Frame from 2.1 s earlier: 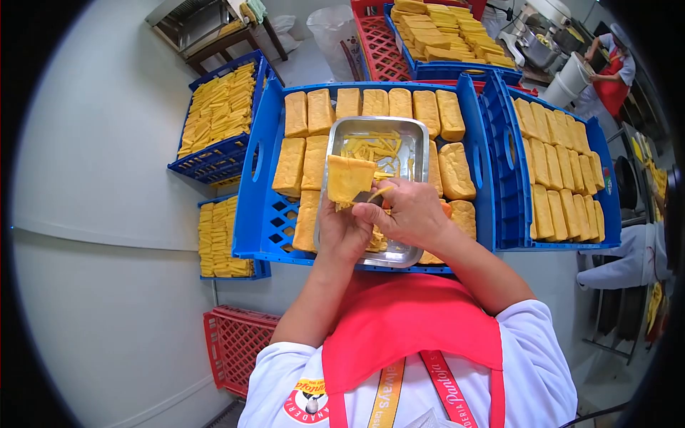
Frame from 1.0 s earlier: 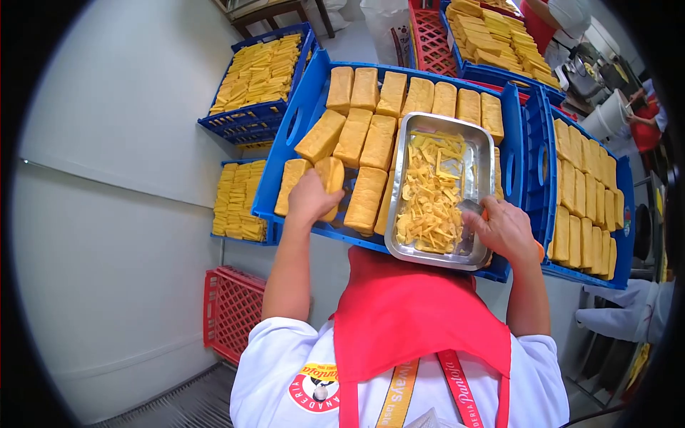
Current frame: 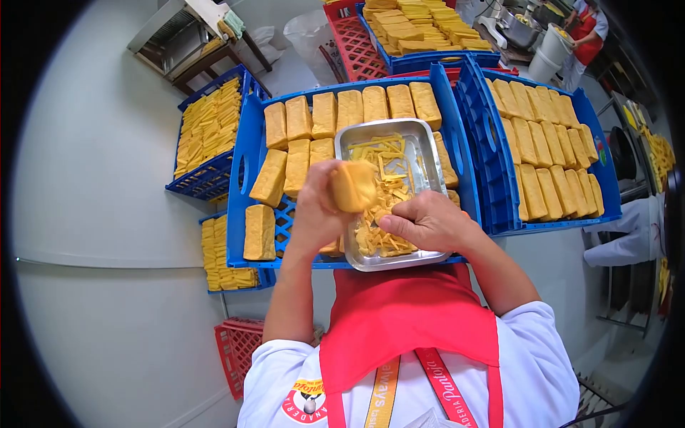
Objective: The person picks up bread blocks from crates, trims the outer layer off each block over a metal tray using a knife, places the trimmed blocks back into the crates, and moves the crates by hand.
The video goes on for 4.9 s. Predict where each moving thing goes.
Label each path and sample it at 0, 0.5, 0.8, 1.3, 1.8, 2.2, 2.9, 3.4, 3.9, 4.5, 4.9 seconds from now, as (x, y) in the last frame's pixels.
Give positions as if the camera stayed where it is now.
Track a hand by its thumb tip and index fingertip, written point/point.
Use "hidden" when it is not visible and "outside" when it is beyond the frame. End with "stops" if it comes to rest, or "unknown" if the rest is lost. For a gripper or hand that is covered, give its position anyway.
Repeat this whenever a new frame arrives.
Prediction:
orange-handled knife: (402, 198) (404, 197) (404, 193) (408, 205) (417, 207) (433, 209) (403, 192) (403, 176) (394, 193) (399, 173) (400, 161)
yellow bread block: (353, 185) (344, 193) (350, 185) (317, 183) (288, 229) stops
yellow bread block: (270, 177) (270, 177) (270, 177) (270, 177) (269, 176) (263, 152) (363, 197) (346, 184) (345, 184) (349, 194) (363, 198)
left hand: (358, 206)/(344, 166) (333, 161)/(356, 165) (338, 157)/(358, 160) (303, 158)/(314, 156) (284, 206)/(265, 190) (266, 170)/(246, 151) (369, 207)/(357, 174) (347, 195)/(359, 172) (348, 190)/(361, 171) (341, 176)/(351, 164) (360, 196)/(353, 155)
right hand: (382, 224)/(409, 232) (388, 200)/(410, 202) (371, 201)/(398, 198) (374, 219)/(403, 210) (393, 211)/(417, 209) (411, 209)/(429, 211) (384, 189)/(403, 197) (376, 203)/(412, 194) (371, 204)/(394, 212) (396, 174)/(408, 187) (401, 153)/(402, 172)

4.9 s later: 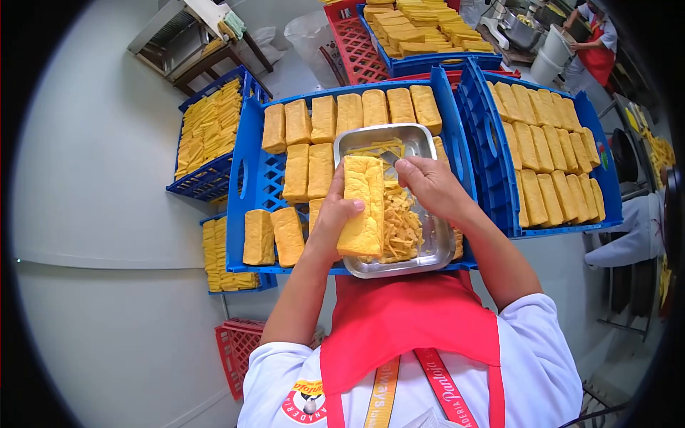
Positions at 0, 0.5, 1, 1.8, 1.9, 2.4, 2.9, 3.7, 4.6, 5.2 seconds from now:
orange-handled knife: (398, 169) (379, 193) (393, 189) (391, 207) (393, 206) (397, 181) (388, 191) (404, 187) (421, 183) (385, 205)
yellow bread block: (362, 205) (358, 193) (352, 187) (344, 181) (345, 180) (347, 194) (344, 183) (357, 187) (349, 189) (355, 192)
left hand: (358, 205)/(351, 162) (354, 191)/(347, 153) (343, 175)/(341, 162) (335, 176)/(313, 175) (337, 173)/(316, 172) (320, 161)/(347, 169) (317, 162)/(343, 159) (320, 163)/(348, 165) (365, 202)/(340, 166) (379, 211)/(354, 168)
right hand: (399, 162)/(401, 180) (384, 190)/(391, 213) (372, 206)/(400, 204) (359, 214)/(392, 212) (361, 212)/(396, 214) (373, 238)/(405, 186) (359, 222)/(390, 193) (379, 182)/(404, 186) (396, 208)/(423, 197) (364, 232)/(393, 209)

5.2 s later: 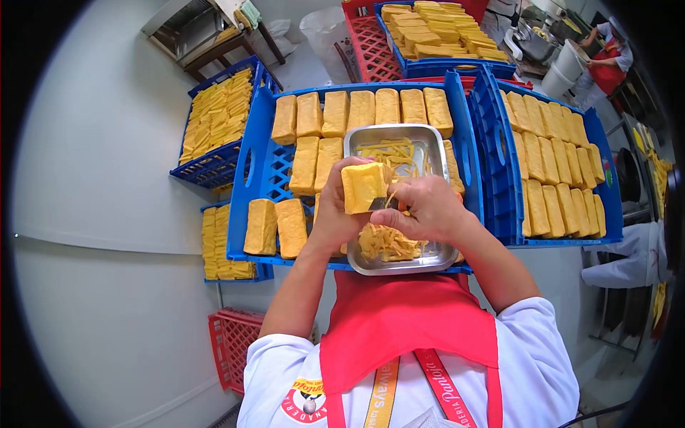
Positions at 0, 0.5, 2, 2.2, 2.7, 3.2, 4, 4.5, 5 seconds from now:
orange-handled knife: (394, 202) (411, 222) (418, 214) (418, 215) (416, 209) (391, 200) (377, 194) (408, 191) (422, 198)
yellow bread block: (291, 227) (291, 227) (274, 232) (274, 237) (266, 229) stops
yellow bread block: (365, 187) (287, 190) (267, 173) stops
yellow bread block: (304, 165) (304, 165) (304, 165) (304, 165) (305, 161) (300, 153) (345, 166) (368, 162) (376, 158)
left hand: (387, 208)/(367, 162) (279, 176)/(319, 148) (292, 226)/(274, 200) (298, 230)/(284, 208) (312, 174)/(299, 159) (281, 137)/(297, 140) (330, 144)/(344, 149) (358, 136)/(368, 140) (361, 137)/(377, 142)
right hand: (371, 227)/(402, 207) (385, 247)/(414, 224) (421, 219)/(424, 219) (421, 220)/(424, 221) (416, 215)/(421, 217) (384, 198)/(399, 212) (345, 188)/(376, 198) (382, 180)/(409, 196) (399, 191)/(422, 209)

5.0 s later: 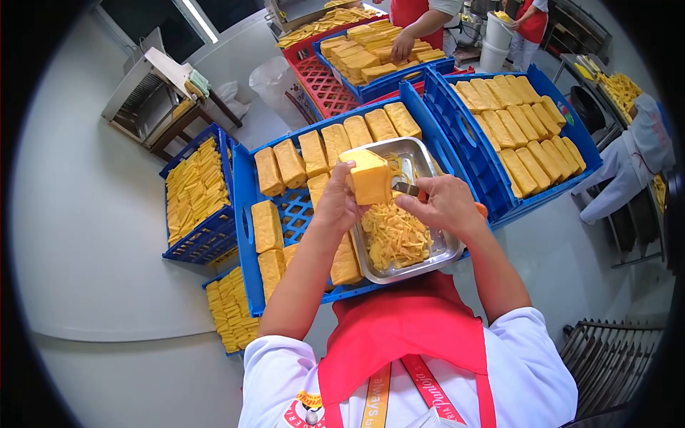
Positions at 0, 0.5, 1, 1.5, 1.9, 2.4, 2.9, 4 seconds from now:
orange-handled knife: (421, 195) (412, 172) (412, 191) (387, 217) (418, 196) (415, 199) (420, 187) (409, 229)
yellow bread block: (367, 177) (376, 194) (379, 196) (370, 173) (376, 199) (378, 197) (363, 189) (373, 203)
left hand: (350, 160)/(362, 163) (367, 205)/(348, 163) (372, 197)/(363, 159) (363, 175)/(363, 147) (376, 210)/(375, 178) (375, 208)/(373, 175) (368, 204)/(360, 180) (384, 228)/(377, 210)
right hand: (399, 195)/(423, 205) (414, 167)/(421, 191) (401, 174)/(403, 201) (384, 222)/(398, 233) (392, 230)/(423, 210) (395, 197)/(417, 208) (412, 189)/(416, 200) (392, 216)/(404, 243)

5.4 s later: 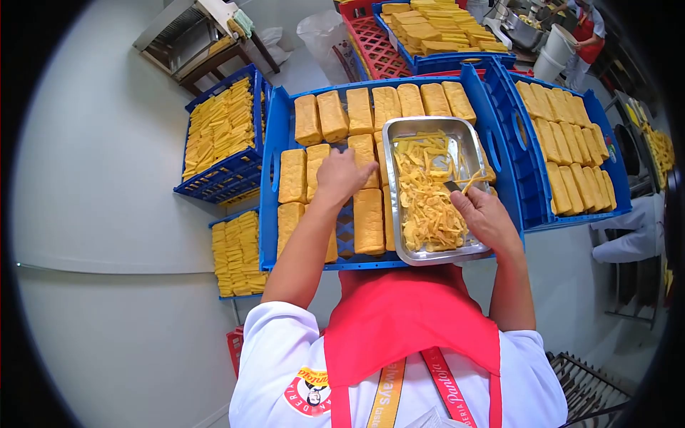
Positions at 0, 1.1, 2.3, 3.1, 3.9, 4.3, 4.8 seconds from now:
orange-handled knife: (460, 193) (466, 175) (473, 187) (479, 187) (478, 192) (468, 199) (488, 186)
yellow bread block: (363, 156) (423, 155) (443, 179) (431, 157) (350, 162) (340, 158) (340, 158)
left hand: (373, 168)/(348, 149) (402, 138)/(412, 143) (429, 182)/(430, 153) (407, 137)/(421, 150) (365, 174)/(340, 143) (375, 223)/(355, 192) (361, 208)/(337, 188)
right hand: (453, 194)/(463, 207) (450, 170)/(464, 183) (440, 204)/(473, 194) (461, 184)/(479, 193) (456, 192)/(478, 206) (449, 204)/(470, 213) (479, 192)/(495, 190)

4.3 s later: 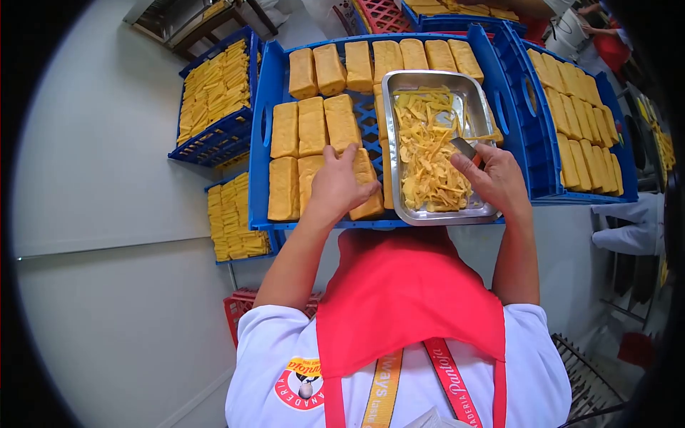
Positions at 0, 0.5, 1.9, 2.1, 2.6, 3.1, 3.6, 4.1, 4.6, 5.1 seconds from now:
orange-handled knife: (474, 157) (495, 148) (494, 150) (497, 147) (406, 190) (414, 183) (459, 142) (413, 162) (507, 134) (480, 138)
metal tray of trimmings: (439, 148) (442, 146) (442, 145) (442, 144) (442, 143) (442, 143) (442, 143) (442, 143) (441, 147) (423, 146)
yellow bread block: (363, 184) (356, 181) (294, 169) (306, 170) (343, 149) (358, 142) (341, 139) (354, 145) (354, 168) (345, 169)
left hand: (373, 179)/(351, 146) (357, 162)/(332, 142) (278, 163)/(316, 149) (282, 167)/(316, 152) (319, 159)/(320, 117) (336, 154)/(331, 110) (323, 138)/(353, 127) (329, 141)/(359, 130) (353, 176)/(331, 137) (378, 185)/(372, 164)
right hand: (453, 160)/(476, 173) (486, 153)/(502, 152) (490, 158)/(499, 157) (487, 151)/(498, 150) (371, 188)/(404, 198) (374, 185)/(413, 195) (442, 131)/(458, 154) (376, 162)/(403, 166) (489, 140)/(510, 135) (473, 147)/(481, 143)

